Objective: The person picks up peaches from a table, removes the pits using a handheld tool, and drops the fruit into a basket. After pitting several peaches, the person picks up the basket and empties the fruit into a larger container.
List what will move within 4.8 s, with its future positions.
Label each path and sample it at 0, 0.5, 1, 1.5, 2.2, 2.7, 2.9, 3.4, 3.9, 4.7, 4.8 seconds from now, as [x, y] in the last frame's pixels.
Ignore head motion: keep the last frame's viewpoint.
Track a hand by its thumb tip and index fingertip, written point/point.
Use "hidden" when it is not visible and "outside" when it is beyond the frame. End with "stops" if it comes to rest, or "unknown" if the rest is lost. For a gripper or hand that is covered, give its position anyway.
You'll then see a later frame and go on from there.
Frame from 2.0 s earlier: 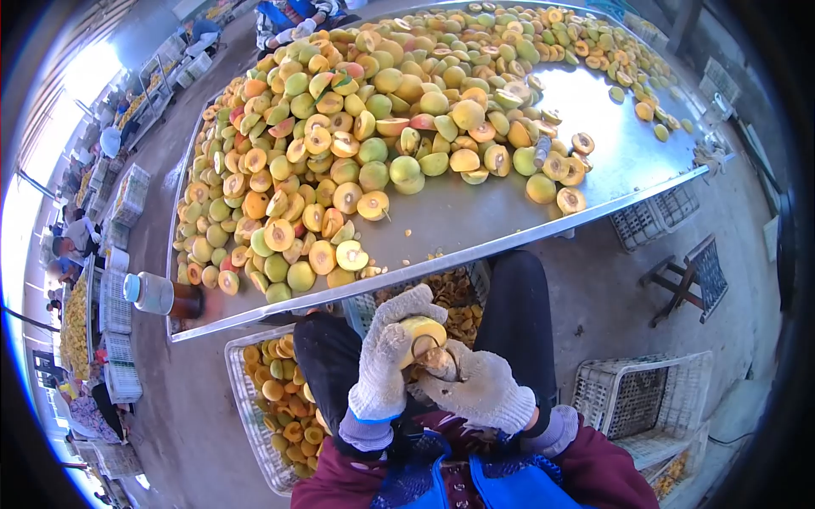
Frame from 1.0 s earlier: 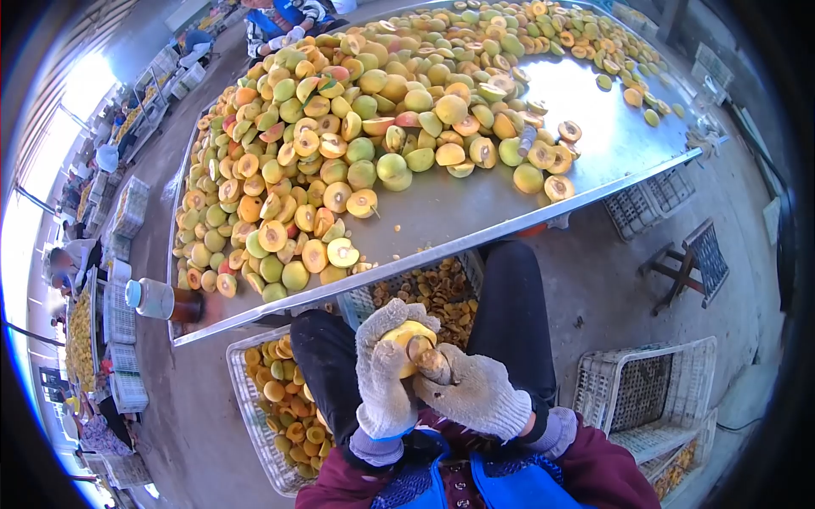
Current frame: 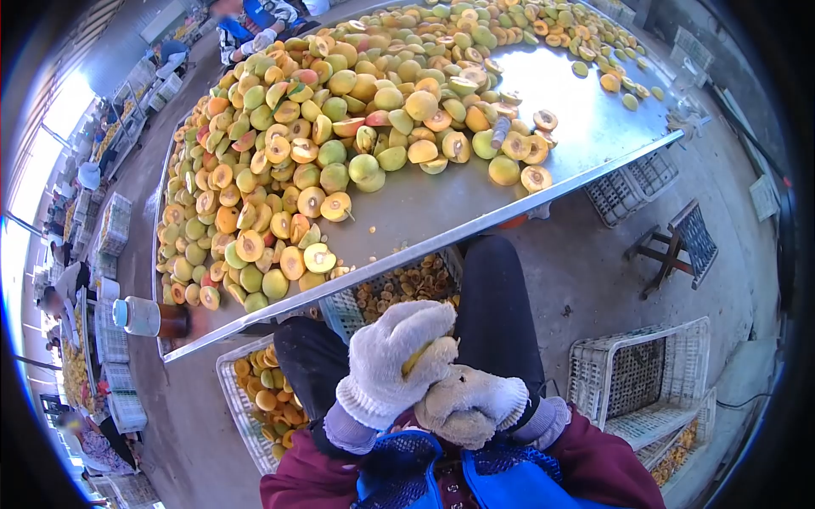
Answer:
metal pitting tool: [439, 375] [433, 373] [428, 382] [395, 365] [408, 336] [398, 359] [399, 371] [401, 372] [402, 364] [413, 383] [413, 384]
yellow peach half: [415, 355] [419, 340] [383, 340] hidden hidden hidden hidden hidden hidden hidden hidden
pale yellow peach half: [320, 258] [320, 258] [320, 258] [314, 256] [370, 312] [370, 344] [374, 355] [372, 358] [370, 348] [377, 373] [371, 375]
left hand: [440, 337]/[440, 311] [443, 328]/[453, 319] [341, 314]/[383, 309] [315, 267]/[290, 256] [336, 299]/[370, 273] [332, 313]/[390, 306] [367, 327]/[395, 317] [334, 310]/[409, 330] [338, 338]/[390, 313] [405, 350]/[410, 327] [409, 363]/[415, 338]
right hand: [430, 406]/[427, 420] [423, 407]/[426, 416] [441, 437]/[437, 440] [395, 400]/[405, 405] [386, 359]/[401, 344] [386, 376]/[398, 357] [390, 389]/[400, 371] [390, 396]/[402, 378] [387, 392]/[395, 386] [402, 422]/[405, 428] [406, 418]/[403, 423]

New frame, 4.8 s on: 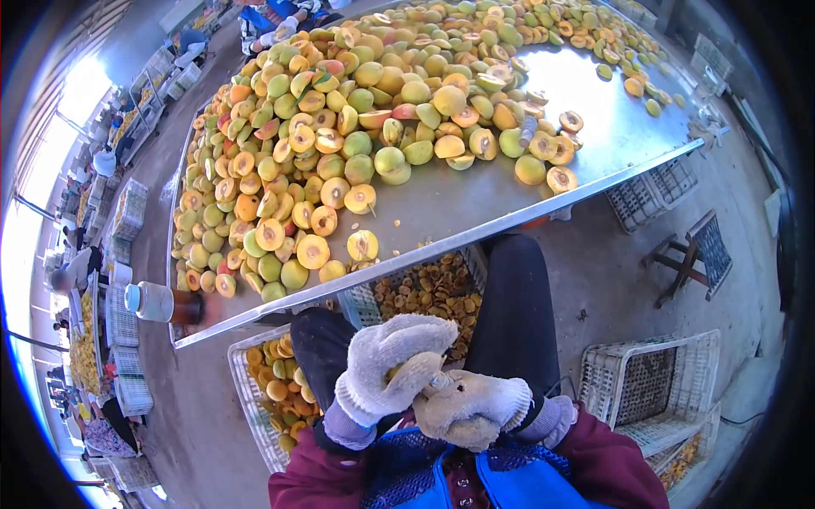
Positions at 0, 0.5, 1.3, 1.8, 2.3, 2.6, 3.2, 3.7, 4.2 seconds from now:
metal pitting tool: [437, 382] [435, 363] [433, 338] [430, 335] [440, 351] [459, 358] [502, 382] [438, 379] [425, 361]
pale yellow peach half: [397, 372] [469, 351] hidden hidden hidden hidden hidden hidden hidden
yellow-green peach half: [363, 246] [363, 246] [375, 238] [413, 306] [440, 319] [468, 326] [508, 341] hidden hidden
left hand: [437, 360]/[443, 335] [457, 315]/[479, 318] [377, 245]/[359, 228] [388, 284]/[419, 282] [410, 302]/[439, 293] [457, 300]/[472, 310] [469, 288]/[517, 312] [294, 340]/[290, 329] [340, 236]/[333, 215]
right hand: [429, 416]/[423, 421] [445, 463]/[438, 468] [421, 364]/[425, 364] [413, 354]/[430, 337] [422, 376]/[427, 377] [443, 385]/[442, 393] [513, 419]/[496, 424] [432, 408]/[439, 412] [416, 390]/[433, 397]

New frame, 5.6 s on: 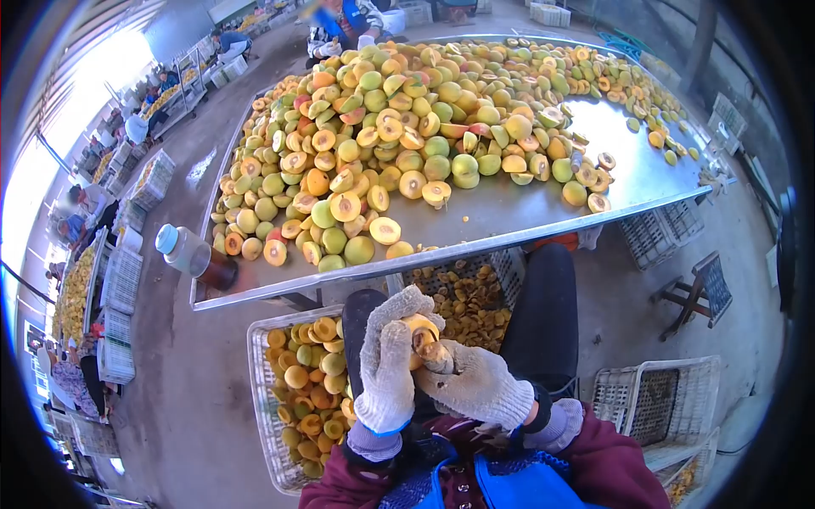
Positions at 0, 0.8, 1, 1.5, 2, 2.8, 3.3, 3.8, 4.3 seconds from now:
metal pitting tool: [434, 354] [466, 353] [477, 349] [492, 343] [516, 332] [534, 314] [494, 326] [485, 322] [492, 311]
orange-red peach half: [419, 337] [441, 332] [458, 329] [490, 312] [506, 303] [484, 296] hidden hidden hidden
golden peach half: [385, 230] [385, 230] [385, 230] [385, 230] [385, 230] [385, 230] [385, 230] [388, 224] [479, 280]
left hand: [393, 331]/[409, 297] [424, 319]/[438, 293] [433, 312]/[454, 285] [482, 306]/[472, 283] [526, 298]/[535, 291] [466, 258]/[489, 271] [339, 434]/[339, 430] [396, 234]/[370, 223] [462, 257]/[468, 258]
right hand: [416, 377]/[426, 363] [456, 378]/[466, 363] [463, 372]/[474, 358] [480, 364]/[480, 359] [518, 354]/[505, 368] [541, 350]/[535, 360] [488, 356]/[492, 361] [475, 342]/[472, 340] [484, 326]/[488, 322]

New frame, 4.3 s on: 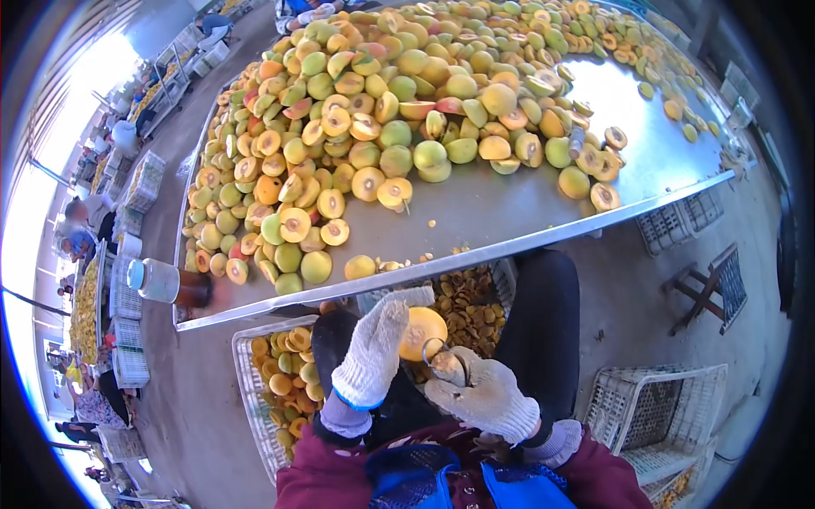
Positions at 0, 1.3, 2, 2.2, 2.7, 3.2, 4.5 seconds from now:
metal pitting tool: [443, 363] [448, 379] [441, 364] [439, 367] [451, 374] [464, 378] [457, 378]
orange peach half: [360, 267] [360, 267] [380, 270] [416, 323] [436, 348] [451, 355] [440, 359]
left hand: [398, 309]/[415, 298] [299, 364]/[295, 359] [385, 265]/[389, 252] [421, 319]/[430, 300] [408, 327]/[439, 313] [440, 360]/[453, 312] [410, 343]/[433, 319]
right hand: [427, 387]/[442, 371] [437, 406]/[449, 407] [432, 385]/[447, 374] [430, 391]/[447, 375] [433, 390]/[453, 373] [444, 398]/[443, 400] [435, 397]/[448, 380]

